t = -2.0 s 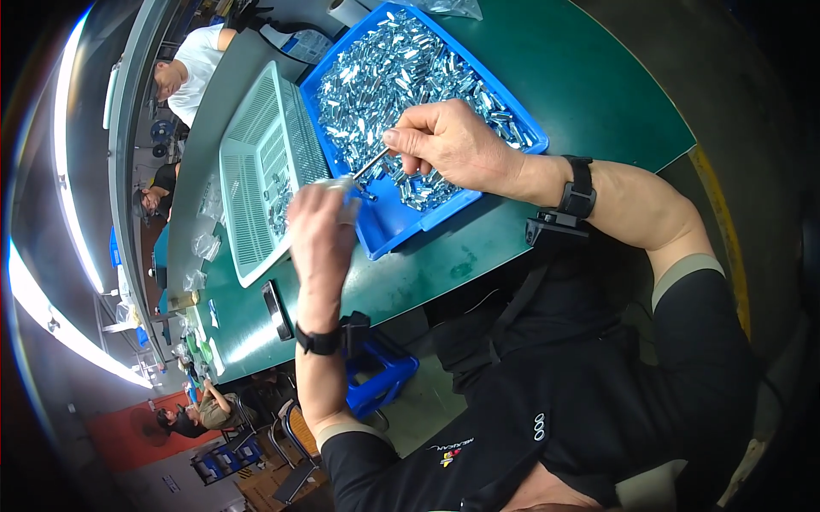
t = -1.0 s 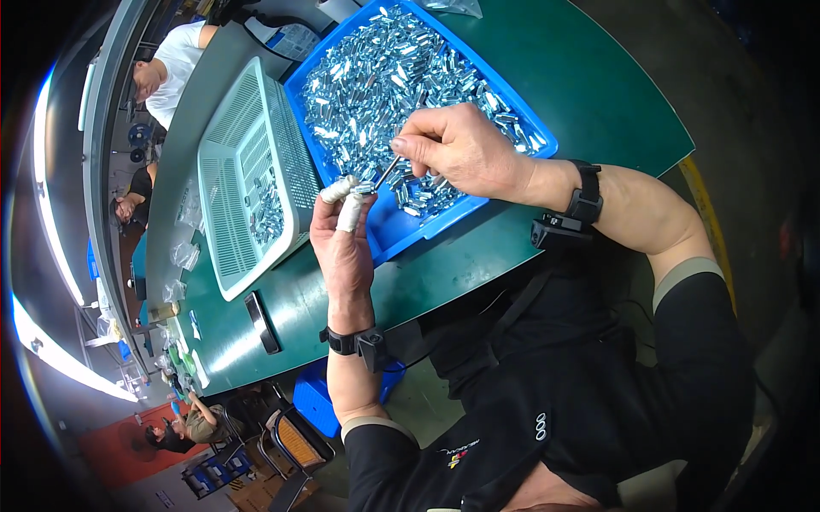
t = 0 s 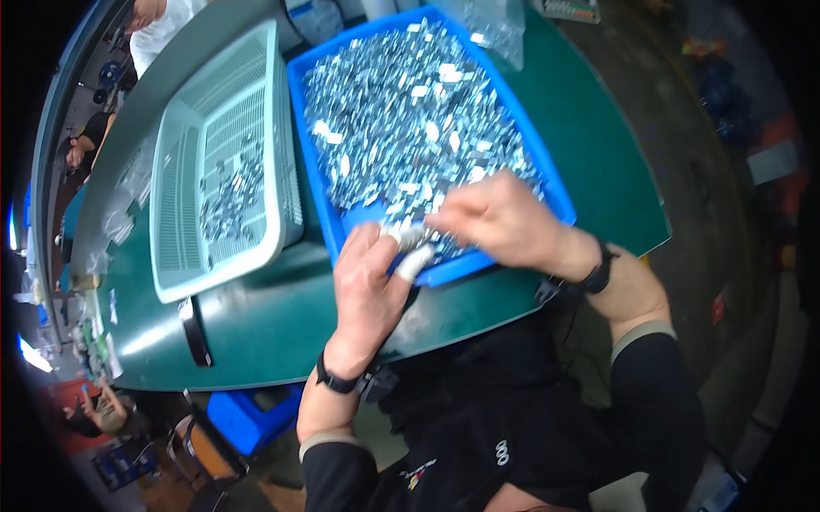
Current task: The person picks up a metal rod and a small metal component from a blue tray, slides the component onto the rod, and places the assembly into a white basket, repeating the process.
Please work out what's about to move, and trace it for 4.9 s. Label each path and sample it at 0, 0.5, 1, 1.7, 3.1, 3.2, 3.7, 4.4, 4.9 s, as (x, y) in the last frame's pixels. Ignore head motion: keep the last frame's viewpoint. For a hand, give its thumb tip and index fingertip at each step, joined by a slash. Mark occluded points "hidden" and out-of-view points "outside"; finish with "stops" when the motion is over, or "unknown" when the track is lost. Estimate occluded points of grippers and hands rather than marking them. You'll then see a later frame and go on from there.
thin metal rod: (427, 229) (425, 217) (422, 205) (423, 197) (414, 221) (414, 220) (422, 170) (405, 178) (404, 201)
small silver metal sleeve: (413, 239) (420, 239) (394, 233) hidden hidden hidden hidden hidden hidden
left hand: (425, 254)/(409, 247) (430, 253)/(415, 248) (398, 250)/(385, 240) (379, 204)/(368, 197) (402, 239)/(395, 221) (401, 237)/(394, 220) (277, 199)/(260, 173) (366, 214)/(360, 201) (364, 228)/(356, 211)
right hand: (433, 224)/(454, 234) (426, 233)/(451, 245) (445, 176)/(452, 198) (449, 163)/(451, 189) (425, 212)/(437, 241) (427, 208)/(437, 237) (457, 146)/(452, 184) (435, 165)/(432, 188) (430, 184)/(431, 205)

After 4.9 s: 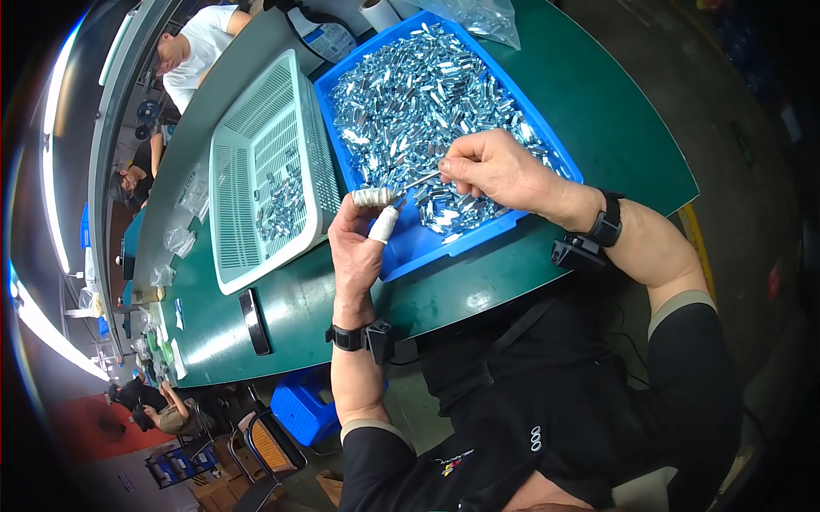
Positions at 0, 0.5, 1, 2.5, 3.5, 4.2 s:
thin metal rod: (422, 182) (423, 184) (429, 193) (427, 201) (417, 165) (418, 184)
small silver metal sleeve: (397, 201) (400, 199) (417, 204) (416, 207) hidden hidden
left hand: (394, 211)/(386, 197) (394, 209)/(389, 197) (413, 217)/(406, 205) (413, 220)/(404, 208) (424, 200)/(409, 191) (413, 211)/(400, 202)
right hand: (441, 164)/(447, 183) (444, 165)/(454, 184) (438, 180)/(444, 192) (433, 189)/(451, 210) (441, 145)/(447, 175) (430, 170)/(446, 190)

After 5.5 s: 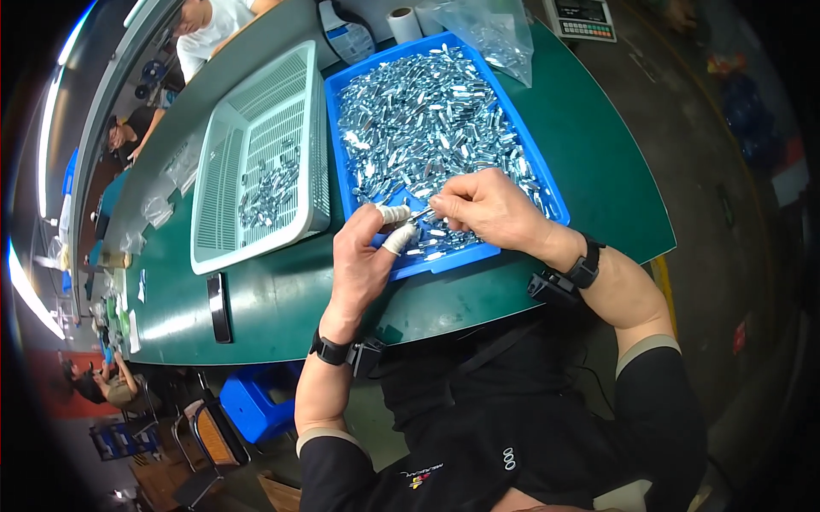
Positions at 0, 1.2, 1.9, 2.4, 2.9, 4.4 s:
thin metal rod: (422, 214) (432, 161) (425, 196) (427, 202) (433, 156) (424, 189)
left hand: (410, 230)/(401, 215) (403, 187)/(412, 172) (414, 213)/(402, 200) (420, 217)/(413, 205) (296, 179)/(285, 162) (404, 209)/(393, 195)
right hand: (432, 201)/(441, 217) (463, 147)/(457, 177) (436, 185)/(449, 206) (431, 192)/(444, 220) (465, 142)/(456, 177) (442, 171)/(460, 197)

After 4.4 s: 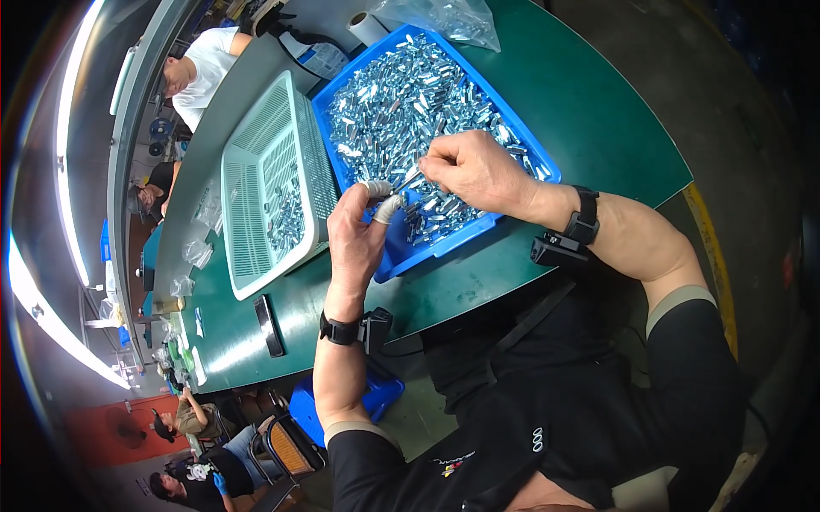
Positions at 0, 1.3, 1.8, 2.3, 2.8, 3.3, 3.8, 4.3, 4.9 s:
thin metal rod: (410, 180) (406, 179) (410, 194) (414, 191) (419, 200) (402, 181) (405, 188) (404, 194) (395, 186)
left hand: (400, 203)/(387, 192) (401, 203)/(391, 198) (403, 210)/(393, 202) (401, 211)/(391, 204) (414, 216)/(404, 207) (348, 209)/(339, 190) (384, 206)/(373, 198) (392, 210)/(384, 197) (365, 216)/(357, 204)
right hand: (422, 160)/(447, 179) (417, 157)/(431, 181) (422, 176)/(438, 187) (423, 172)/(445, 184) (416, 193)/(440, 210) (415, 158)/(431, 185) (418, 175)/(436, 189) (413, 175)/(429, 198) (408, 171)/(428, 199)

